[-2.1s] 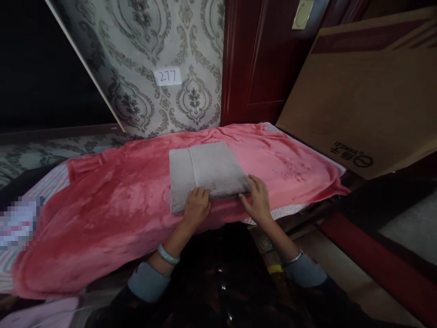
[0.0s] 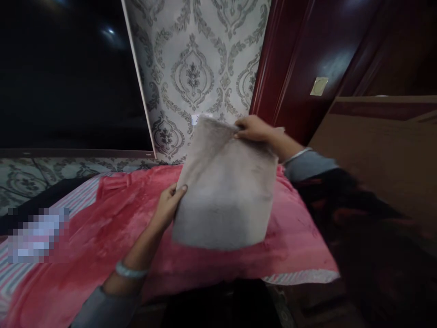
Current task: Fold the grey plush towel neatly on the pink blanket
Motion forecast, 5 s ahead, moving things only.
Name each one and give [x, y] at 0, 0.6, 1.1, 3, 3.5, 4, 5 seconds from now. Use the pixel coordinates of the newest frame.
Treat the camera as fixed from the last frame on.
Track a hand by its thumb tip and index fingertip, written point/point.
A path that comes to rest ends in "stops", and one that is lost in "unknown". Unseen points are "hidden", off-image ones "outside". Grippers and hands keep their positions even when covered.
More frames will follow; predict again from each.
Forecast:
grey plush towel: [227, 187] [215, 200] [218, 201] [218, 215] [215, 215] [218, 215] [221, 214]
left hand: [189, 190]/[188, 191] [189, 206]/[186, 202] [188, 209]/[185, 201] unknown

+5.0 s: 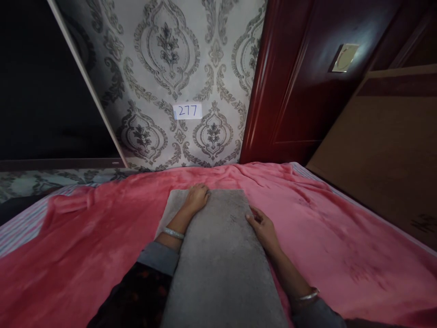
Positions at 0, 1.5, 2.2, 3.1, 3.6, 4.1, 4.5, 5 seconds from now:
left hand: [208, 194]/[209, 194] [206, 193]/[205, 193] [207, 190]/[205, 192] [198, 201]/[196, 190] [199, 207]/[196, 196] [184, 228]/[184, 213] [198, 267]/[200, 240] [176, 299]/[177, 267]
right hand: [245, 215]/[246, 207] [249, 215]/[248, 206] [248, 216]/[247, 206] [234, 205]/[235, 191] [224, 211]/[224, 199] [244, 232]/[241, 216] [230, 266]/[227, 242] [254, 313]/[247, 277]

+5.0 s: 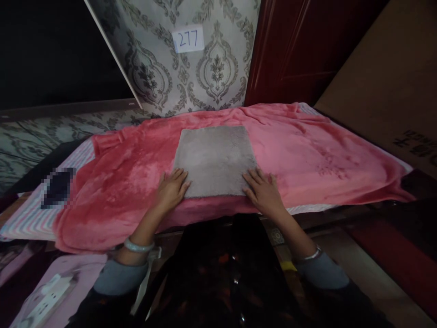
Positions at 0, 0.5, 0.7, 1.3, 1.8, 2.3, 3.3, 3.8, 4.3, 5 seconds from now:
left hand: [192, 183]/[191, 172] [209, 191]/[214, 184] [212, 186]/[214, 185] [211, 184]/[213, 186] [209, 183]/[211, 191] [212, 190]/[213, 187] [202, 175]/[204, 166] [206, 170]/[211, 161] [208, 158]/[209, 146] [203, 141]/[199, 135]
right hand: [241, 188]/[239, 174] [239, 188]/[231, 184] [238, 184]/[232, 184] [232, 190]/[225, 182] [232, 186]/[227, 186] [233, 185]/[227, 186] [228, 173]/[221, 165] [222, 167]/[216, 160] [225, 155]/[222, 148] [221, 141]/[219, 136]

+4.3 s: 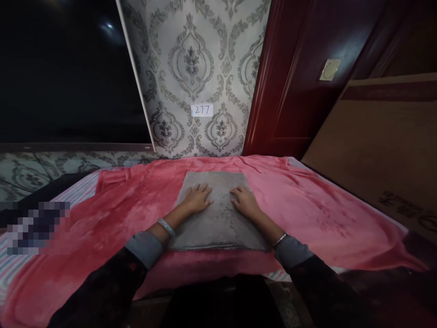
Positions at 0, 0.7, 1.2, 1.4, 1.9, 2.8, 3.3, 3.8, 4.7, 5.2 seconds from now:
grey plush towel: [216, 207] [216, 207] [216, 207] [216, 207] [216, 207] [216, 207] [219, 207] [220, 201] [226, 157] [212, 205]
left hand: [213, 203]/[214, 190] [209, 184]/[205, 178] [202, 179]/[200, 174] [196, 177]/[193, 172] [211, 208]/[215, 194] [215, 253]/[220, 230] [225, 242]/[230, 229] [223, 221]/[227, 221] [184, 113]/[181, 120] [181, 171]/[174, 178]
right hand: [230, 200]/[226, 193] [225, 186]/[224, 180] [228, 181]/[230, 176] [233, 179]/[235, 175] [225, 209]/[220, 196] [240, 251]/[233, 228] [241, 241]/[231, 230] [265, 231]/[259, 215] [251, 211]/[245, 202] [256, 187]/[253, 188]

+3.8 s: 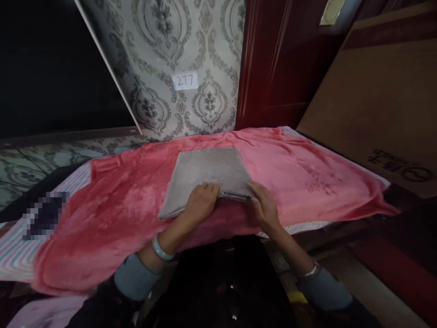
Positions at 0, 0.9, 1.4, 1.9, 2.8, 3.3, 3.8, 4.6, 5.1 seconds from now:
grey plush towel: [208, 176] [210, 130] [201, 181] [204, 191] [201, 187] [203, 187] [203, 188] [204, 188] [201, 187]
left hand: [213, 194]/[217, 194] [154, 83]/[155, 93] [166, 150]/[160, 159] [169, 172]/[167, 178] [166, 187]/[163, 176] [163, 193]/[166, 184] [160, 195]/[165, 183] [164, 191]/[171, 181] [160, 191]/[166, 182]
right hand: [251, 197]/[246, 184] [238, 181]/[233, 175] [243, 159]/[241, 161] [234, 174]/[236, 173] [245, 183]/[242, 172] [244, 186]/[240, 177] [242, 183]/[239, 179] [242, 180]/[240, 178] [242, 179]/[241, 178]

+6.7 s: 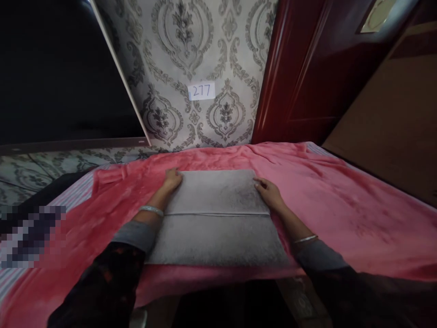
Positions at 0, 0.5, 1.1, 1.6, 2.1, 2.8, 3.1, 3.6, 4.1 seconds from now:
left hand: [182, 176]/[182, 168] [204, 199]/[203, 186] [178, 208]/[180, 194] [222, 230]/[223, 212] [207, 216]/[211, 216] [207, 217]/[210, 216] [204, 215]/[208, 219] [205, 219]/[210, 212] [208, 228]/[209, 209]
right hand: [254, 184]/[251, 179] [232, 201]/[234, 187] [250, 209]/[244, 195] [231, 222]/[227, 205] [237, 215]/[232, 212] [238, 211]/[236, 215] [238, 212]/[236, 217] [237, 214]/[235, 214] [233, 227]/[227, 209]

